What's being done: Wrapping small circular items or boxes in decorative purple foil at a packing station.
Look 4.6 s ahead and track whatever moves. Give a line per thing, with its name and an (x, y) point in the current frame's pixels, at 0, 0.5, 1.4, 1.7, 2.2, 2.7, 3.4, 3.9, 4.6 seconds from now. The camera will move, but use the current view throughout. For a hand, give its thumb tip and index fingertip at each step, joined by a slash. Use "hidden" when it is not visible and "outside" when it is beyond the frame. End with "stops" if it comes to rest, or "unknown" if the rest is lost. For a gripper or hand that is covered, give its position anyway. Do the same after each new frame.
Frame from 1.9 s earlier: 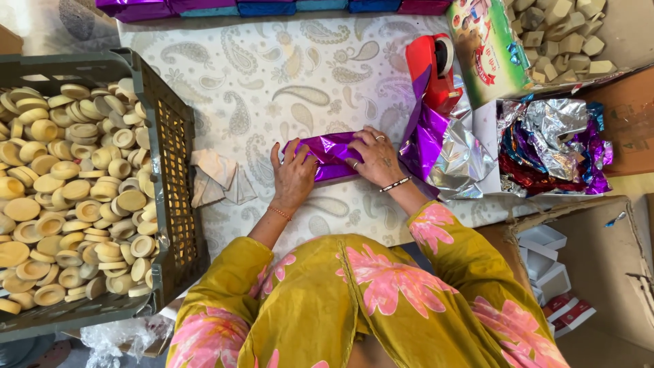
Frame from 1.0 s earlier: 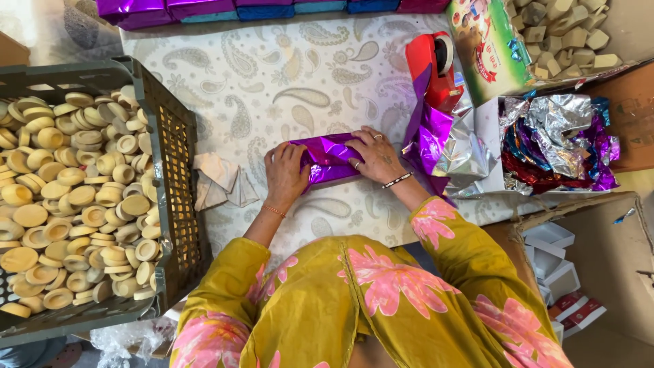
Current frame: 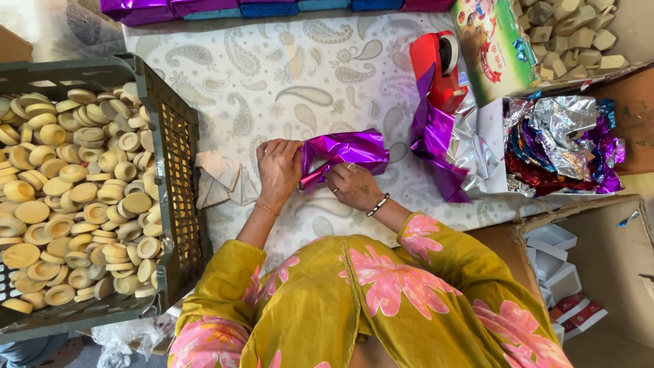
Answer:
purple foil wrapping sheet: (337, 156) (337, 156) (340, 157) (339, 157) (332, 146) (334, 146) (335, 143) stops
left hand: (298, 153)/(301, 145) (312, 164)/(308, 141) (317, 147)/(319, 144) (316, 148)/(316, 136) (302, 181)/(295, 179) (282, 162)/(280, 163) (315, 177)/(313, 159) (331, 146)/(324, 119) (332, 144)/(321, 112)
right hand: (328, 185)/(327, 178) (324, 186)/(320, 174) (319, 185)/(317, 172) (318, 185)/(317, 168) (316, 183)/(312, 166) (317, 183)/(310, 164) (343, 174)/(342, 161) (349, 176)/(350, 166) (355, 175)/(355, 165)

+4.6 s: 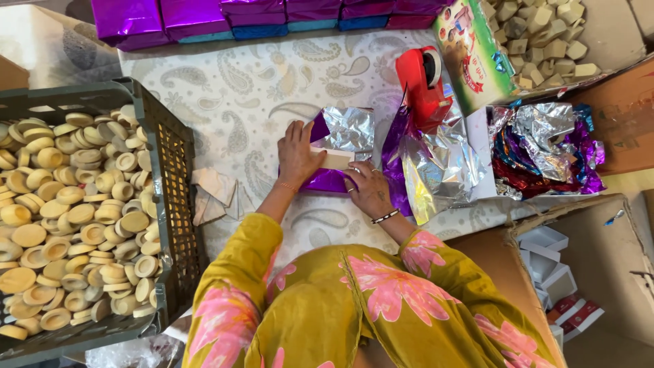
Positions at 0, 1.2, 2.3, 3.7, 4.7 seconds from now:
purple foil wrapping sheet: (331, 151) (325, 172) (322, 170) (325, 171) (327, 174)
left hand: (324, 153)/(311, 122) (273, 171)/(275, 165) (312, 179)/(309, 175) (304, 169)/(306, 167) (301, 186)/(304, 181)
right hand: (348, 182)/(346, 173) (357, 159)/(355, 152) (345, 173)/(345, 164) (351, 163)/(350, 159) (359, 170)/(356, 164)

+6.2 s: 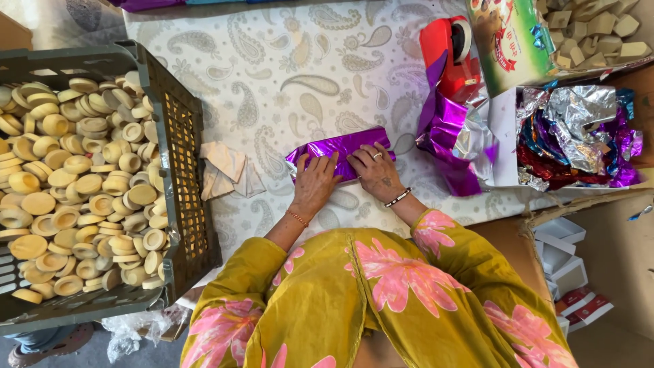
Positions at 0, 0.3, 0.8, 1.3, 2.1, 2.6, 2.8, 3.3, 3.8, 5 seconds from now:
right hand: (359, 171)/(349, 156) (363, 178)/(352, 161) (391, 153)/(390, 143) (384, 150)/(393, 144) (377, 146)/(378, 136) (354, 174)/(351, 158) (356, 175)/(352, 159) (443, 113)/(444, 108) (477, 79)/(479, 75) (465, 72)/(464, 71)

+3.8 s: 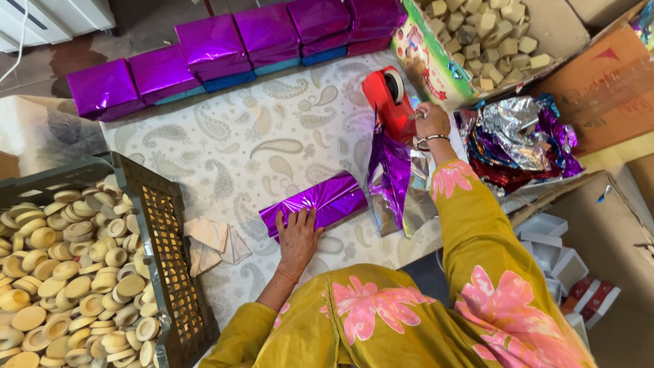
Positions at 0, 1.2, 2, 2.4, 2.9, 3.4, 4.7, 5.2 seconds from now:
piece of clear tape: hidden hidden hidden (413, 107) (416, 115) (411, 115) (328, 194) (322, 201)
right hand: (418, 110)/(419, 106) (408, 106)/(407, 104) (412, 118)/(416, 113) (411, 119)/(416, 116) (418, 120)/(419, 118) (414, 116)/(413, 118) (327, 192)/(328, 195) (319, 200)/(323, 204)

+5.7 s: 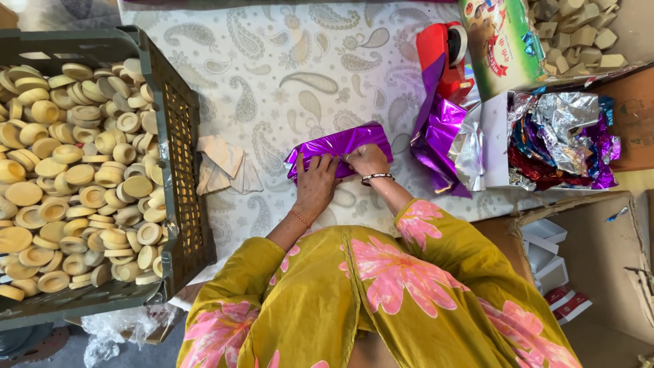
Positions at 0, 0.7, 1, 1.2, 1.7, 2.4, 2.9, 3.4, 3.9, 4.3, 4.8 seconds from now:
purple foil wrapping sheet: (338, 152) (338, 151) (341, 150) (344, 151) (340, 156) (341, 156) (333, 148) (336, 146) (336, 144) (338, 137) (341, 139)
left hand: (339, 181)/(336, 157) (341, 180)/(338, 155) (338, 177)/(334, 144) (335, 180)/(323, 136) (325, 173)/(309, 144) (326, 167)/(317, 152) (316, 149)/(312, 146) (319, 145)/(315, 142) (316, 136)/(323, 142) (322, 148)/(315, 134) (323, 166)/(313, 128)
right hand: (344, 157)/(350, 162) (360, 165)/(378, 172) (383, 172)/(393, 181) (385, 183)/(387, 185) (367, 165)/(363, 158) (362, 167)/(358, 167) (366, 158)/(358, 153) (370, 145)/(363, 145) (367, 138)/(363, 136) (366, 136)/(361, 137) (360, 149)/(359, 131)

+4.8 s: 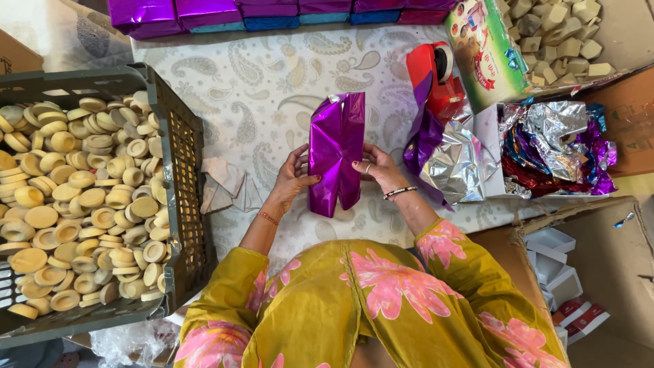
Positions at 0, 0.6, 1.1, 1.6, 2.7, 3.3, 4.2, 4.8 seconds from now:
purple foil wrapping sheet: (336, 154) (343, 164) (344, 173) (338, 174) (339, 174) (337, 171) stops
left hand: (319, 180)/(309, 145) (322, 183)/(318, 154) (324, 175)/(319, 148) (323, 184)/(318, 159) (324, 182)/(312, 171) (329, 178)/(325, 168) (333, 173)/(326, 149) (329, 182)/(319, 166)
right hand: (354, 163)/(354, 146) (355, 180)/(361, 150) (351, 180)/(363, 146) (349, 185)/(353, 161) (362, 185)/(369, 167) (356, 180)/(353, 170) (347, 171)/(356, 145) (355, 176)/(362, 163)

